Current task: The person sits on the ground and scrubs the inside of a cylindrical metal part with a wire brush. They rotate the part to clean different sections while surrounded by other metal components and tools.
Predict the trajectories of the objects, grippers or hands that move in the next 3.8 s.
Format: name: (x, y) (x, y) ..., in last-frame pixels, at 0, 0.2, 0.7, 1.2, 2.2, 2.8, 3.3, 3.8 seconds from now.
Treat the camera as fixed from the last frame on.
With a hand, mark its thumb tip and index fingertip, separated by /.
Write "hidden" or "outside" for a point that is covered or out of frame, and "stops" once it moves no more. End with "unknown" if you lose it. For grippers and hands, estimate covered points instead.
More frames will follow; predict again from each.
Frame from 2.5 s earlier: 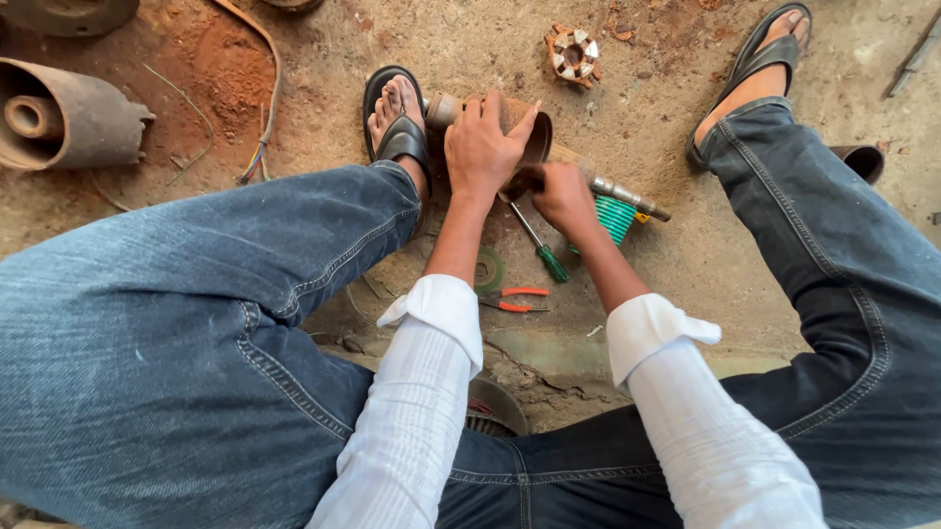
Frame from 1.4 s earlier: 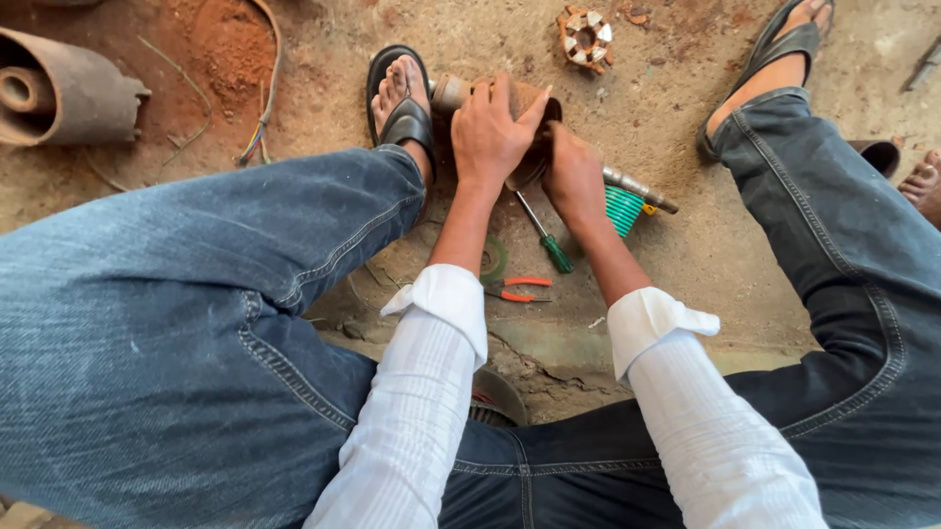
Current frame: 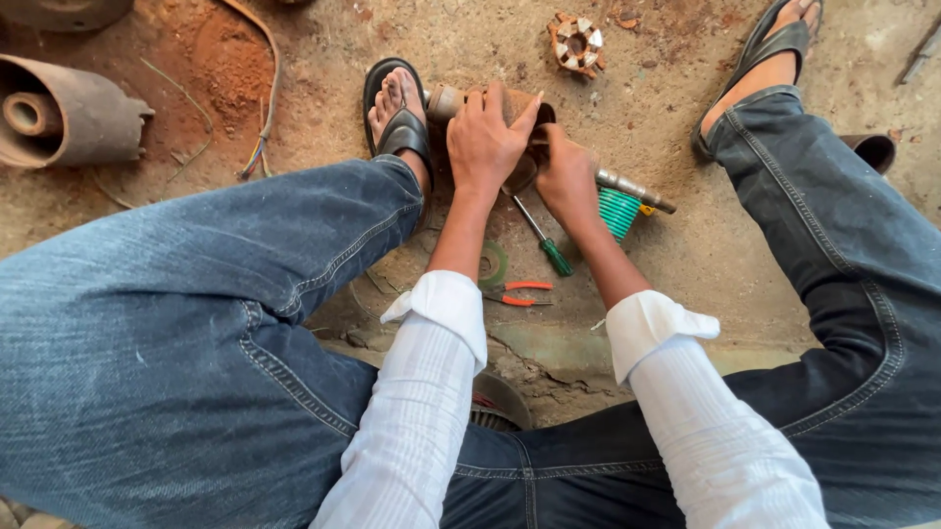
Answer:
small brown abrasive scrubbing piece: (537, 143) (519, 174) (519, 171) (519, 176) (527, 170) (529, 175) (515, 182) (516, 176)
right hand: (536, 165)/(541, 144) (526, 185)/(527, 153) (526, 191)/(530, 160) (533, 194)/(532, 158) (534, 186)/(537, 151) (523, 176)/(527, 154) (520, 190)/(521, 165) (513, 185)/(520, 163)

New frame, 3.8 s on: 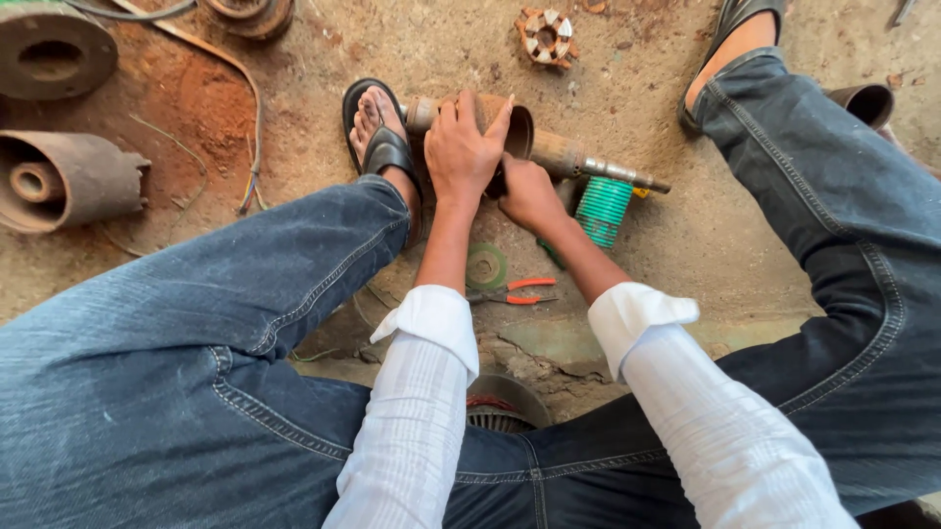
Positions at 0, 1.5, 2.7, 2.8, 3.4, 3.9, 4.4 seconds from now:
small brown abrasive scrubbing piece: (498, 179) (494, 178) (516, 145) (516, 140) (520, 146) hidden hidden
right hand: (496, 189)/(501, 166) (490, 190)/(499, 165) (528, 159)/(524, 134) (530, 160)/(528, 138) (533, 154)/(531, 144) (518, 184)/(514, 176) (523, 185)/(517, 176)

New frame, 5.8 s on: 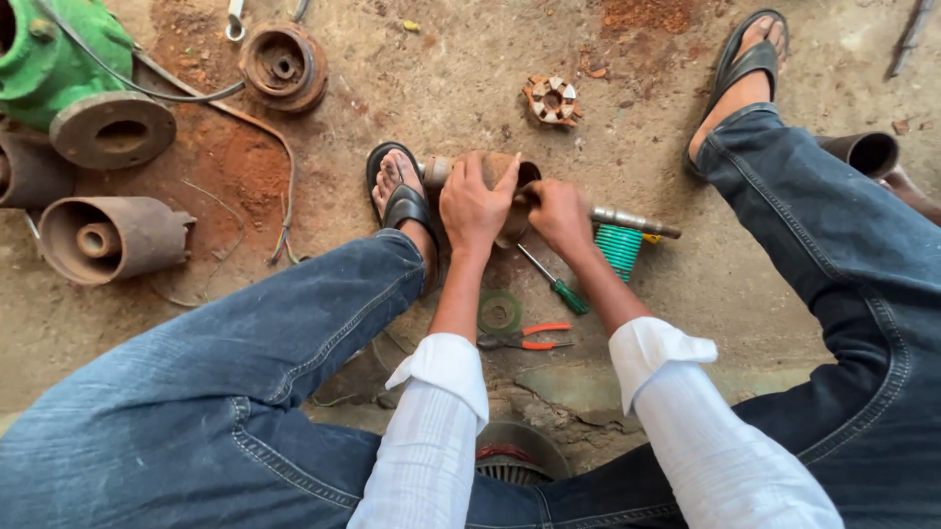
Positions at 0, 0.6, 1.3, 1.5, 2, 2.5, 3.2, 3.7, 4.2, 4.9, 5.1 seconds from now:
small brown abrasive scrubbing piece: (526, 198) (521, 202) (508, 224) (520, 207) (527, 193) (529, 195) (515, 186) (534, 187) (572, 173) (568, 186) (553, 184)
right hand: (536, 205)/(526, 191) (533, 217)/(524, 206) (520, 221)/(518, 221) (527, 218)/(517, 203) (546, 204)/(535, 185) (540, 205)/(531, 186) (505, 188)/(498, 173) (556, 196)/(533, 173) (579, 170)/(579, 161) (571, 181)/(571, 168) (559, 183)/(553, 171)

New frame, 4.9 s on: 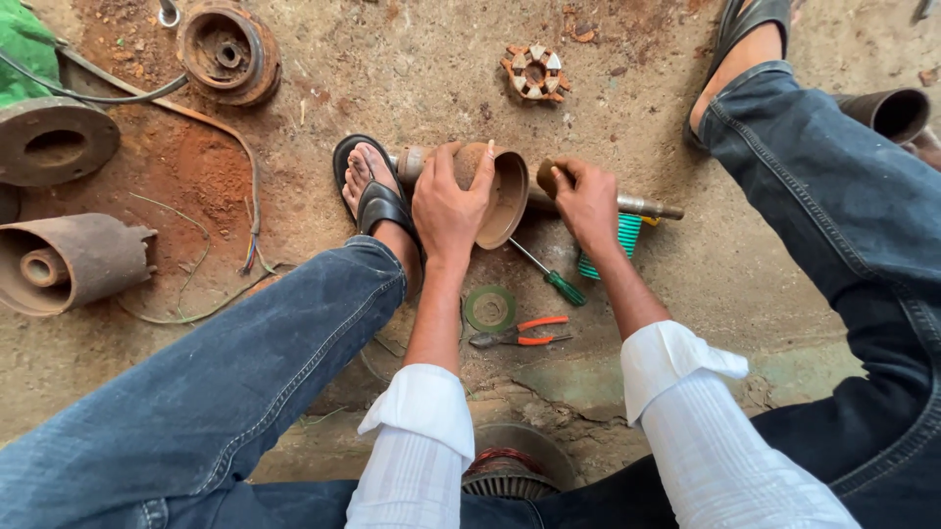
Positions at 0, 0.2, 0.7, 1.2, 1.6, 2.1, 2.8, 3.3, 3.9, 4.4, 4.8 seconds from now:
small brown abrasive scrubbing piece: (550, 176) (532, 177) (494, 223) (498, 227) (496, 225) (498, 232) (500, 224) (496, 224) (491, 229) stops
right hand: (553, 170)/(551, 156) (539, 176)/(531, 163) (489, 234)/(489, 224) (506, 237)/(511, 236) (506, 229)/(500, 220) (501, 241)/(487, 216) (497, 229)/(488, 223) (506, 231)/(503, 222) (477, 230)/(476, 226) (497, 230)/(496, 213) (503, 241)/(489, 221)

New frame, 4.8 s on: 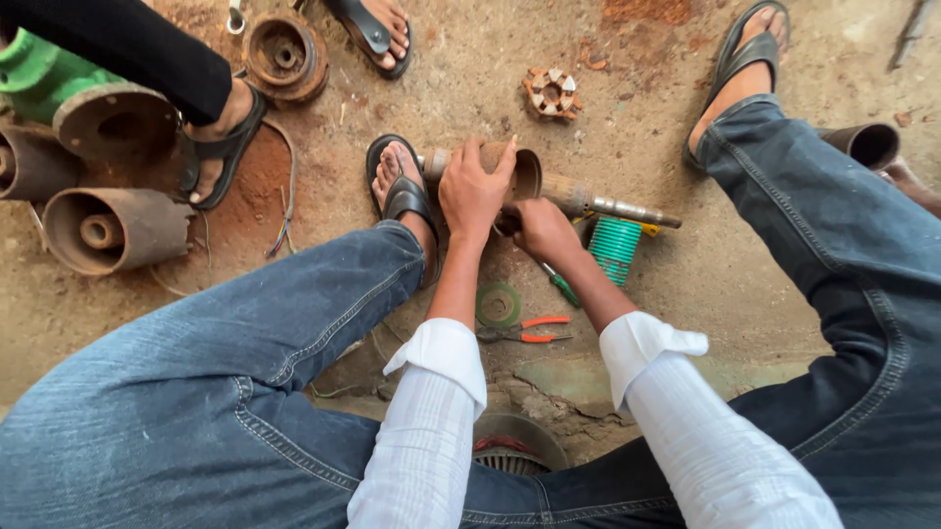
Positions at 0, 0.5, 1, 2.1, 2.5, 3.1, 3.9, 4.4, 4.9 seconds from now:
rusty cylindrical metal housing: (512, 179) (510, 181) (500, 184) (500, 200) (510, 192) (512, 187) (524, 166) (515, 161) (521, 169)
small brown abrasive scrubbing piece: (507, 222) (504, 223) (462, 158) (455, 174) hidden hidden (511, 128) (497, 134) (492, 148)
left hand: (511, 146)/(480, 140) (513, 142)/(472, 136) (449, 164)/(437, 165) (471, 167)/(455, 172) (514, 154)/(481, 150) (476, 155)/(462, 171) (510, 132)/(494, 146) (498, 153)/(485, 158) (491, 154)/(479, 163)
right hand: (520, 235)/(508, 216) (488, 236)/(498, 215) (485, 224)/(499, 216) (500, 201)/(507, 223) (537, 179)/(531, 190) (543, 173)/(545, 182) (561, 183)/(559, 186) (538, 174)/(532, 170) (550, 165)/(549, 163)

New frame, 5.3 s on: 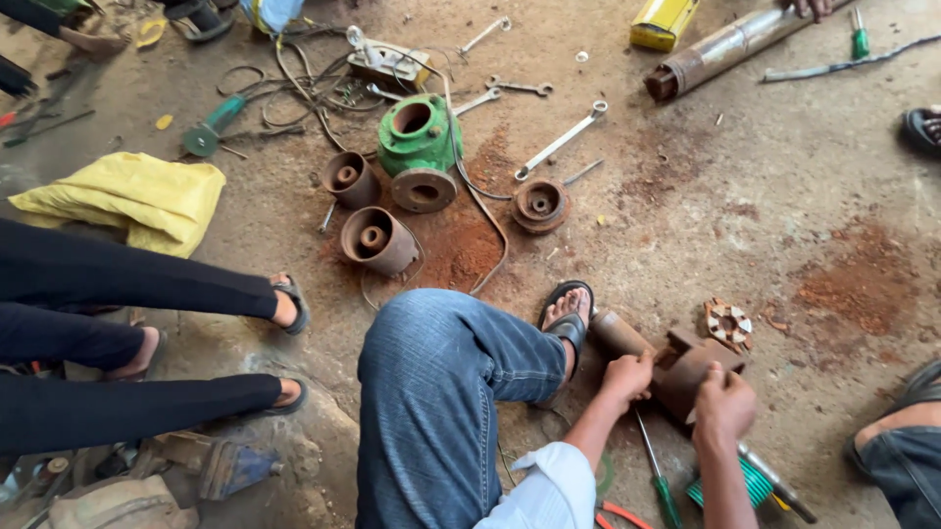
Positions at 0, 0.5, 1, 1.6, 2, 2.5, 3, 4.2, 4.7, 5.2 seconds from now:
rusty cylindrical metal housing: (694, 376) (693, 402) (702, 383) (691, 387) (695, 378) (697, 377) (697, 376) (695, 379) stops
small brown abrasive scrubbing piece: hidden hidden hidden (737, 401) (706, 390) (697, 401) (728, 387) (684, 417) stops
left hand: (651, 350)/(650, 375) (636, 375)/(626, 397) (698, 360)/(669, 343) (700, 360)/(674, 345) (701, 360)/(676, 342) (712, 367)/(673, 341) stops
right hand: (716, 364)/(719, 378) (690, 378)/(690, 391) (701, 364)/(690, 381) (748, 397)/(752, 397) (710, 402)/(710, 404) (696, 414)/(696, 416) (730, 400)/(728, 390) (688, 422)/(676, 402) (672, 429)/(669, 419) (667, 417)/(662, 414)

